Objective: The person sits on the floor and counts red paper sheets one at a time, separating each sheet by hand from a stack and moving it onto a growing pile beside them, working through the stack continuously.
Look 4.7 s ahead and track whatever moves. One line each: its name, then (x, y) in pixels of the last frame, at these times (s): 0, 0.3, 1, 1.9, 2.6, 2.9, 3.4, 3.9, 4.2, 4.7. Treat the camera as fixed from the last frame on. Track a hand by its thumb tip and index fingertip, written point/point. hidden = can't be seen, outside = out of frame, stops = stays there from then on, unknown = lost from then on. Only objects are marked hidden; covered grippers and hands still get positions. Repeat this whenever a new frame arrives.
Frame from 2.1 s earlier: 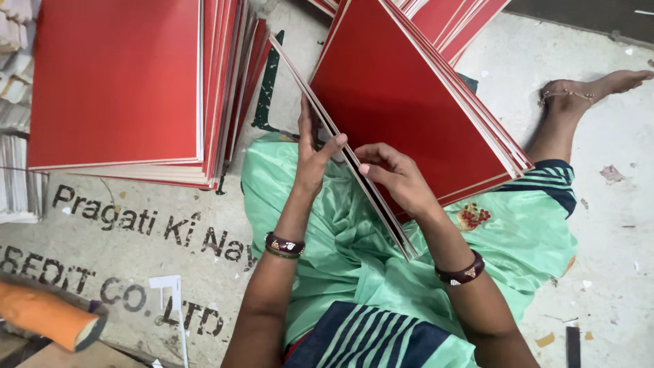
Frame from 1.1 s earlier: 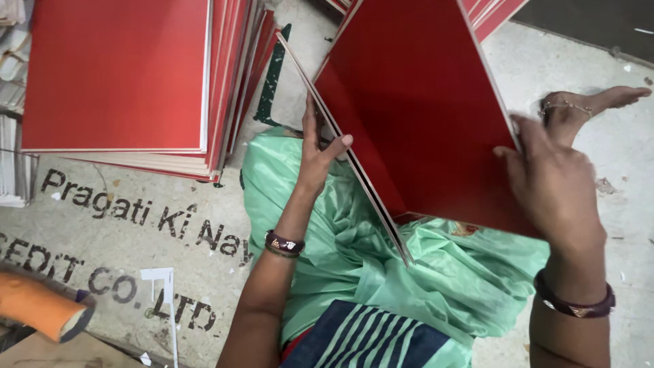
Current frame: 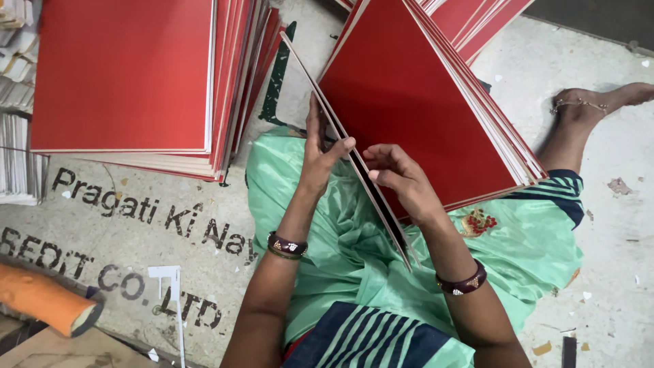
thin bunch of red sheets: (345, 151) (347, 150) (340, 154) (348, 148) (352, 146) (353, 146) (351, 150) (329, 170) (329, 177) (393, 116)
red paper sheet: (350, 149) (359, 144) (386, 138) (426, 113) hidden hidden hidden hidden hidden hidden
red paper sheet: hidden hidden hidden (368, 152) (408, 108) (408, 108) (408, 108) hidden hidden hidden
red paper sheet: hidden hidden hidden hidden hidden hidden (357, 150) (386, 133) (413, 112) hidden
left hand: (353, 140)/(314, 92) (354, 141)/(315, 90) (343, 148)/(308, 94) (353, 140)/(317, 87) (358, 135)/(320, 93) (359, 137)/(324, 96) (366, 151)/(324, 104) (335, 169)/(305, 128) (328, 185)/(317, 151) (381, 152)/(363, 122)
right hand: (376, 173)/(370, 153) (382, 168)/(370, 154) (428, 143)/(425, 128) (384, 165)/(385, 142) (423, 167)/(431, 139) (382, 167)/(374, 155) (381, 172)/(372, 157) (449, 146)/(452, 126) (503, 145)/(508, 125) (505, 173)/(534, 145)

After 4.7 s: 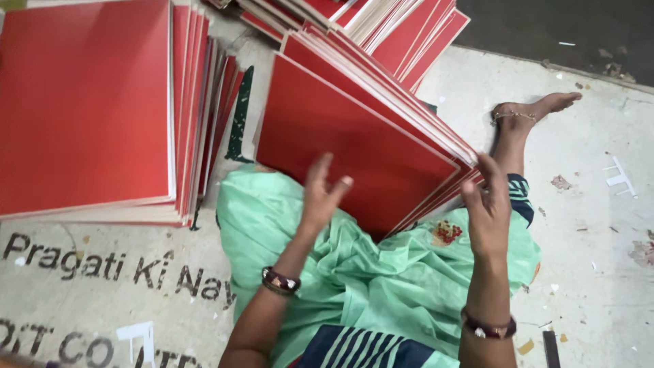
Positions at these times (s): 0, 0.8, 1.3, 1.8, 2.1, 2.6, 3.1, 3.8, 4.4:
stack of red sheets: (368, 133) (368, 120) (369, 144) (371, 145) (376, 136) (381, 113) (80, 68) (71, 104) (126, 66)
left hand: (346, 177)/(326, 152) (305, 96)/(293, 86) (261, 140)/(249, 111) (286, 170)/(263, 132) (293, 161)/(282, 136) (301, 182)/(287, 164) (92, 209)/(70, 211) (83, 189)/(15, 207) (317, 141)/(310, 122)
right hand: (457, 184)/(478, 155) (412, 206)/(446, 188) (435, 215)/(460, 200) (451, 183)/(465, 154) (456, 169)/(450, 153) (533, 88)/(521, 88) unknown

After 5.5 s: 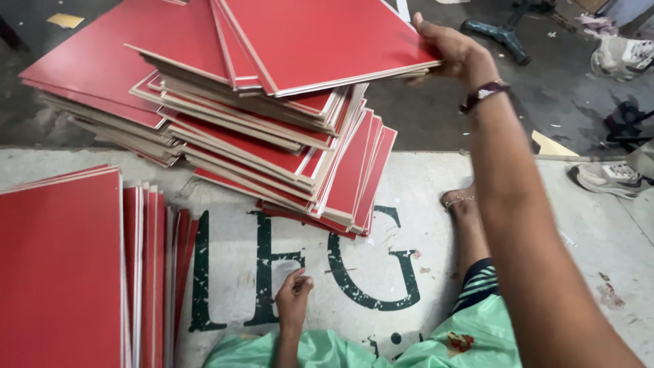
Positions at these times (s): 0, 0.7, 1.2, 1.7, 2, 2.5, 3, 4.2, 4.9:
stack of red sheets: (327, 36) (373, 52) (460, 219) (435, 270) (381, 309) (345, 287) (366, 304) (374, 319) (365, 318)
left hand: (314, 271)/(307, 259) (284, 256)/(285, 247) (339, 251)/(335, 233) (373, 310)/(363, 282) (362, 326)/(362, 293) (304, 310)/(269, 301) (202, 233)/(221, 203) (303, 223)/(236, 221) (333, 278)/(265, 259)
right hand: (418, 8)/(402, 35) (401, 97)/(390, 97) (503, 312)/(506, 263) (537, 367)/(527, 307) (527, 358)/(489, 319) (418, 289)/(413, 258) (431, 277)/(461, 238) (462, 348)/(425, 332) (432, 343)/(417, 341)

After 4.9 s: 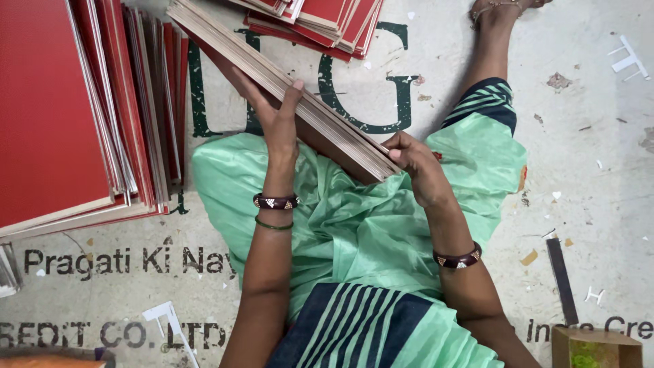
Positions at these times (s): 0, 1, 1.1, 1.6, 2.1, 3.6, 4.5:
stack of red sheets: (286, 97) (278, 103) (275, 108) (268, 122) (270, 122) stops
red paper sheet: hidden (290, 93) (292, 95) (347, 71) (339, 71) (396, 31) hidden
red paper sheet: hidden hidden hidden hidden hidden (320, 48) (316, 32)
left hand: (300, 86)/(235, 67) (293, 102)/(227, 78) (292, 102)/(226, 79) (282, 116)/(221, 96) (282, 119)/(220, 97) (289, 109)/(227, 93) (287, 110)/(224, 93)
right hand: (393, 152)/(382, 152) (387, 164)/(376, 161) (392, 157)/(382, 156) (464, 101)/(460, 100) (435, 96)/(448, 81) (425, 73)/(432, 64) (347, 123)/(336, 113)

